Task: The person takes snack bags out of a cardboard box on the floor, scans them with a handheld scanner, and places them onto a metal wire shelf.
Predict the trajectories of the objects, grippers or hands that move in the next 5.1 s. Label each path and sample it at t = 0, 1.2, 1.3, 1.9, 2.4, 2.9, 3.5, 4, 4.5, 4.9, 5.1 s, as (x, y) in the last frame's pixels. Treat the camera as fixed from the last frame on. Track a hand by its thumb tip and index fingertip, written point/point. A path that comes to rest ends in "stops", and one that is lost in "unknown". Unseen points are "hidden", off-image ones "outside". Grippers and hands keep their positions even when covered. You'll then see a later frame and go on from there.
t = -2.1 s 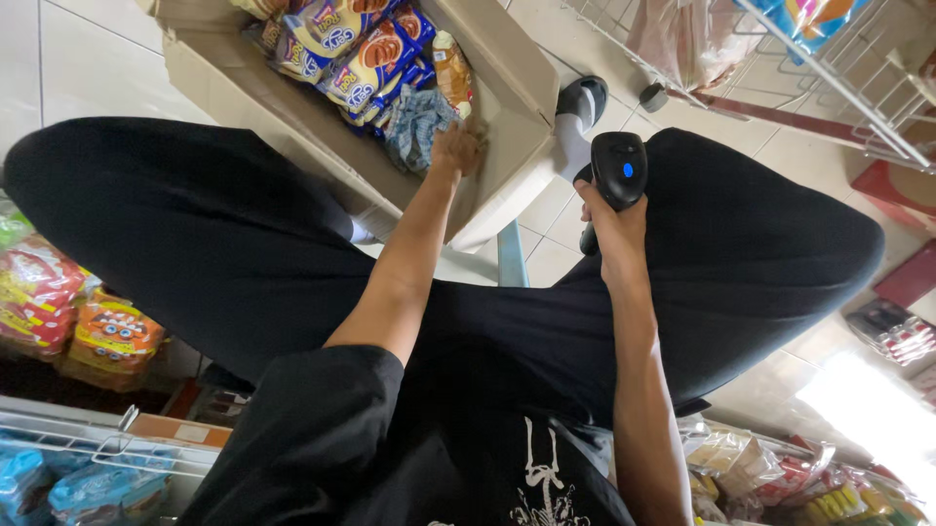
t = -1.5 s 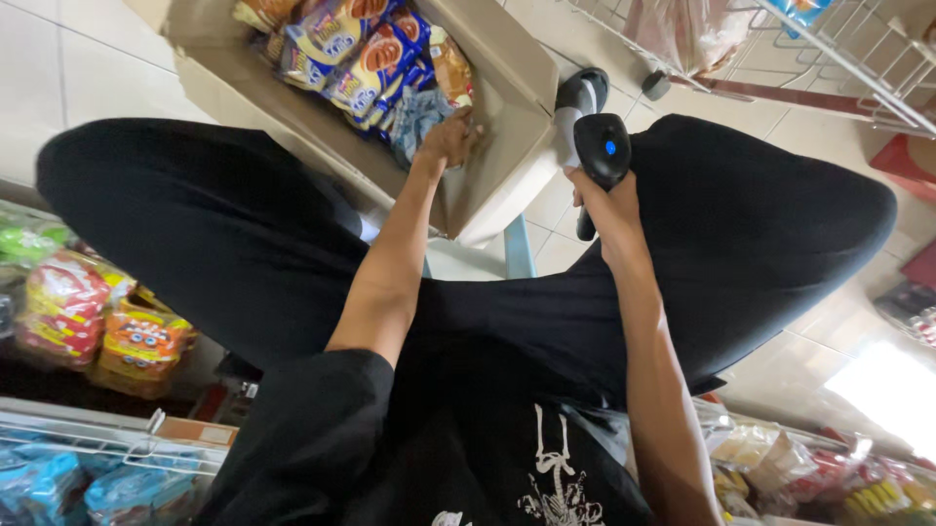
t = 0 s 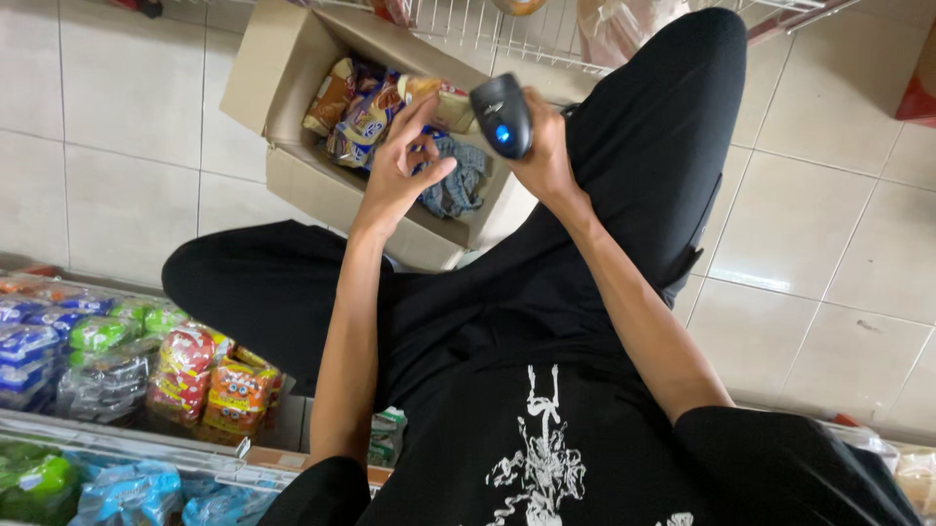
black handheld barcode scanner: (502, 117) (410, 146) (402, 162) (403, 160) (407, 150) (403, 146) (440, 107) (505, 77) (660, 28) (798, 36) (783, 40)
orange and cream Deli croissant bag: (439, 102) (338, 121) (337, 114) (337, 108) (355, 97) (358, 94) (380, 98) (458, 157) (542, 71) outside outside
left hand: (454, 165)/(437, 94) (350, 122)/(345, 118) (338, 115)/(340, 109) (340, 107)/(338, 104) (386, 119)/(324, 98) (398, 125)/(323, 98) (414, 154)/(350, 97) (454, 172)/(454, 130) (532, 140)/(521, 65) (647, 11)/outside outside
right hand: (499, 132)/(500, 105) (410, 173)/(423, 166) (410, 190)/(411, 179) (412, 184)/(411, 171) (408, 178)/(420, 179) (407, 172)/(421, 180) (419, 134)/(427, 124) (480, 136)/(475, 92) (590, 62)/(617, 39) (735, 10)/outside (725, 7)/outside

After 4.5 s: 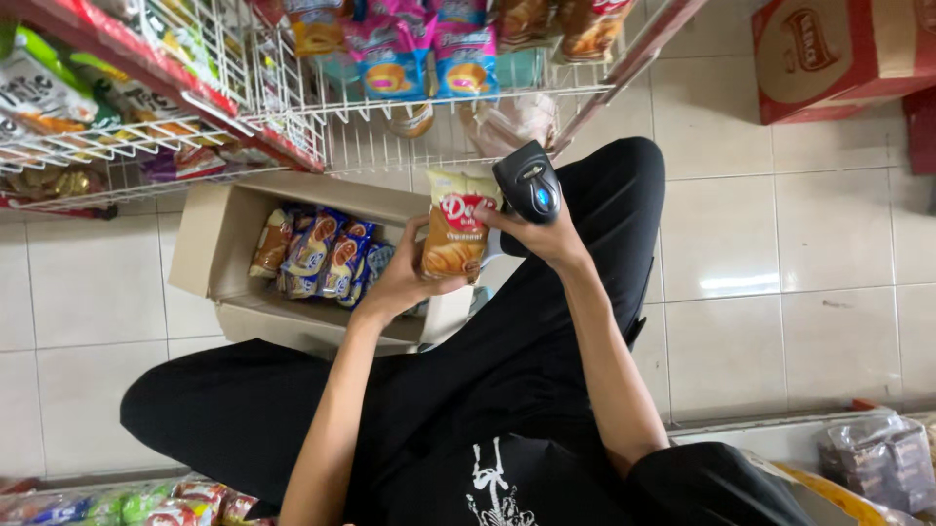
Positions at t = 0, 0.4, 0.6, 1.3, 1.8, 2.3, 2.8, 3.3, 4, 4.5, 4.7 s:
black handheld barcode scanner: (528, 184) (633, 165) (628, 167) (591, 161) (394, 258) (408, 255) (417, 244) (453, 231) (425, 283) (409, 305) (417, 295)
orange and cream Deli croissant bag: (458, 224) (546, 96) outside hidden hidden hidden hidden hidden hidden hidden hidden
orange and cream Deli croissant bag: (272, 243) (272, 243) (272, 243) (272, 243) (272, 243) (306, 236) (293, 235) (395, 230) (316, 272) (329, 275) (333, 277)
left hand: (458, 286)/(437, 226) (518, 171)/(493, 115) (530, 64)/(493, 26) (414, 206)/(370, 187) (327, 276)/(317, 279) (324, 259)/(290, 243) (304, 261)/(292, 251) (393, 250)/(394, 236) (321, 270)/(309, 260) (325, 272)/(322, 261) (325, 274)/(328, 260)
right hand: (483, 220)/(500, 197) (579, 160)/(598, 142) (574, 156)/(586, 145) (543, 165)/(547, 166) (381, 270)/(389, 260) (411, 262)/(404, 251) (422, 252)/(421, 242) (428, 254)/(437, 242) (414, 314)/(426, 308) (408, 326)/(413, 318) (410, 317)/(417, 310)

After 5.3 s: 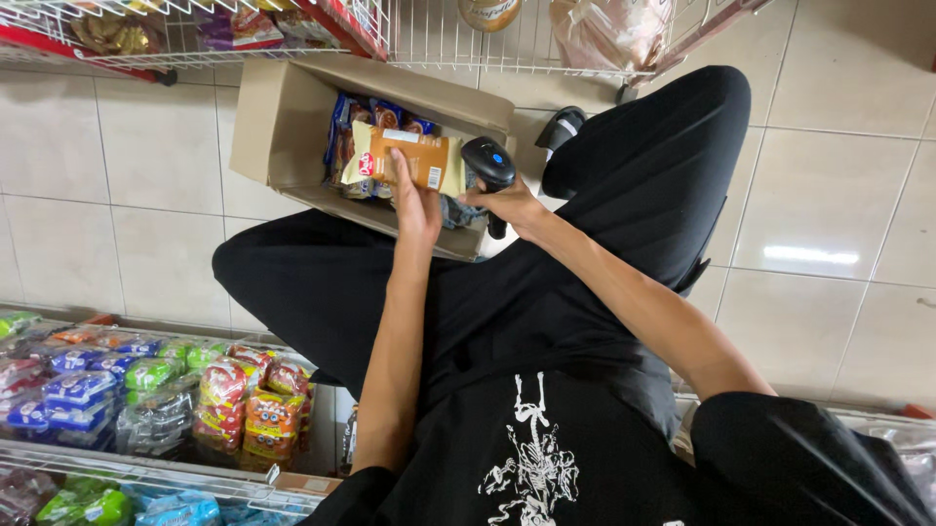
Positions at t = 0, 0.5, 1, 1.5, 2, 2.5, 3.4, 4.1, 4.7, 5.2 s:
black handheld barcode scanner: (488, 165) (542, 119) (733, 138) (890, 49) (820, 98) (805, 97) (500, 166) (486, 161) (485, 182) (459, 153)
orange and cream Deli croissant bag: (405, 158) (428, 109) (715, 70) outside outside outside hidden hidden hidden hidden
crumpled gray cloth: (458, 210) (458, 210) (458, 210) (458, 210) (458, 210) (458, 210) (458, 210) (428, 181) (468, 192) (457, 171)
left hand: (393, 158)/(403, 141) (423, 112)/(424, 85) (692, 82)/(665, 23) outside outside outside (478, 195)/(467, 178) (442, 170)/(442, 170) (470, 189)/(462, 183) (462, 175)/(463, 158)
right hand: (463, 201)/(483, 189) (500, 161)/(512, 145) (653, 137)/(690, 103) (793, 52)/(823, 14) (773, 97)/(782, 97) (773, 98)/(765, 96) (474, 189)/(473, 175) (471, 187)/(475, 172) (470, 202)/(474, 193) (454, 155)/(454, 168)

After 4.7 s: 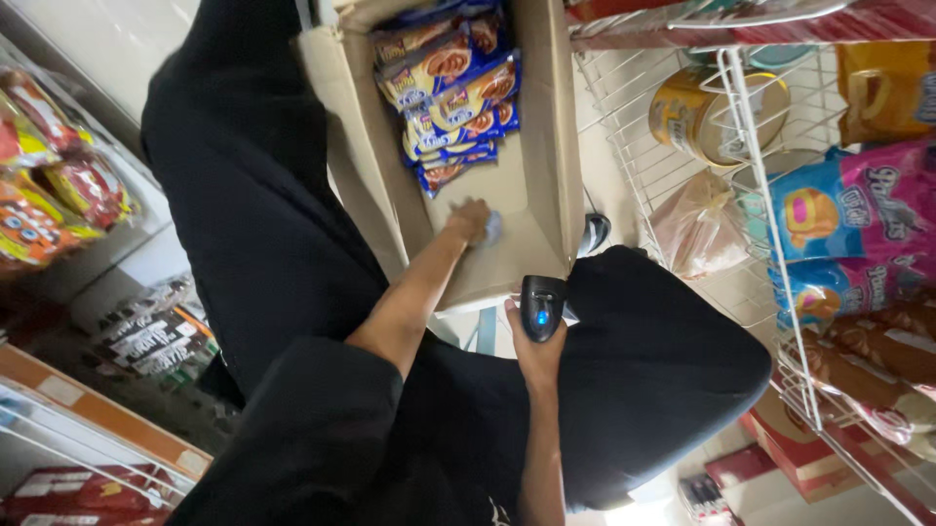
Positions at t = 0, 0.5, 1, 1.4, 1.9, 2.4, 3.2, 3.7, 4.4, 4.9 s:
black handheld barcode scanner: (541, 308) (585, 326) (542, 322) (512, 335) (572, 328) (535, 314) (521, 304) (510, 299) (573, 378) (481, 367)
crumpled gray cloth: (487, 226) (535, 263) (474, 290) (451, 325) (505, 320) (452, 194) (404, 100) stops
blue snack packet: (455, 169) (455, 169) (455, 169) (455, 169) (455, 169) (455, 169) (455, 169) (425, 198) (478, 338) (432, 215)
left hand: (494, 231)/(492, 214) (536, 286)/(551, 270) (475, 333)/(449, 269) (460, 360)/(468, 307) (496, 340)/(493, 324) (430, 208)/(425, 179) (429, 131)/(415, 134) (431, 218)/(419, 222) (462, 429)/(478, 372) (418, 272)/(421, 239)
right hand: (511, 306)/(519, 298) (580, 323)/(562, 324) (508, 331)/(505, 335) (483, 342)/(485, 343) (525, 333)/(529, 333) (504, 319)/(507, 318) (490, 307)/(495, 311) (478, 311)/(496, 301) (521, 365)/(540, 357) (479, 380)/(491, 379)

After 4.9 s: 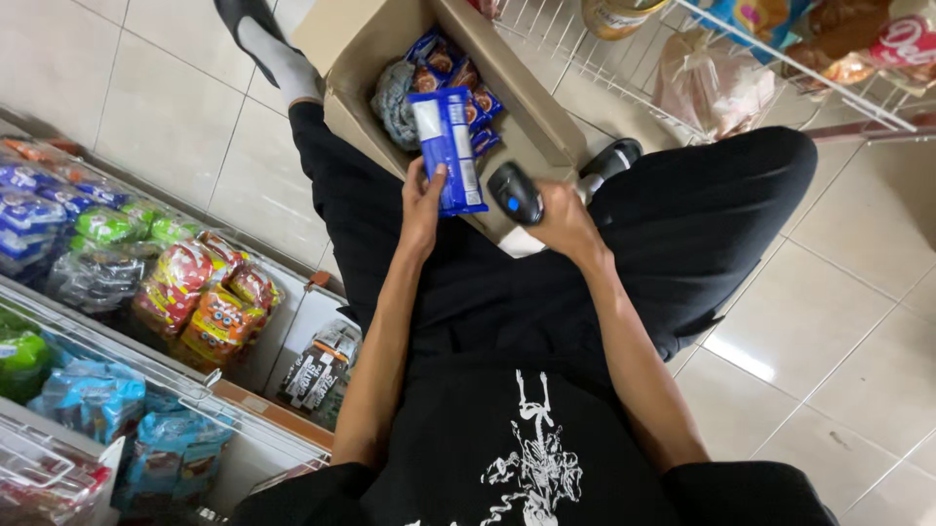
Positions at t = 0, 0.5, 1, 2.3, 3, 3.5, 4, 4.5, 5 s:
black handheld barcode scanner: (515, 194) (505, 218) (657, 151) hidden hidden hidden (561, 185) (558, 186) (581, 196)
blue snack packet: (448, 150) (453, 156) (530, 159) hidden hidden hidden hidden hidden hidden
blue snack packet: hidden hidden hidden hidden hidden hidden (485, 122) (498, 125) (509, 123)
left hand: (446, 171)/(441, 158) (447, 173)/(442, 158) (529, 190)/(530, 145) unknown
right hand: (520, 205)/(529, 200) (519, 232)/(519, 223) (600, 172)/(612, 149) unknown

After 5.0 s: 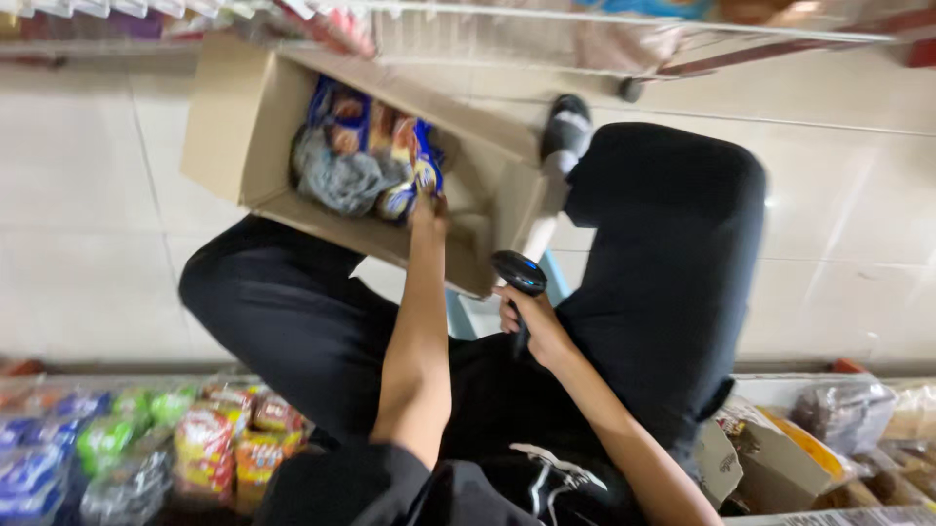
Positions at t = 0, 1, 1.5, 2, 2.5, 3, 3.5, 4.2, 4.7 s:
black handheld barcode scanner: (519, 275) (626, 251) (534, 279) (564, 252) (825, 299) hidden hidden hidden hidden
blue snack packet: (424, 168) (561, 255) (484, 223) (497, 237) (631, 349) hidden hidden hidden hidden
left hand: (432, 177)/(425, 176) (546, 300)/(542, 251) (475, 264)/(464, 213) (484, 258)/(481, 229) (622, 420)/(671, 359) unknown
right hand: (499, 287)/(507, 298) (569, 271)/(594, 264) (547, 298)/(544, 279) (548, 274)/(559, 257) (697, 330)/(735, 283) unknown

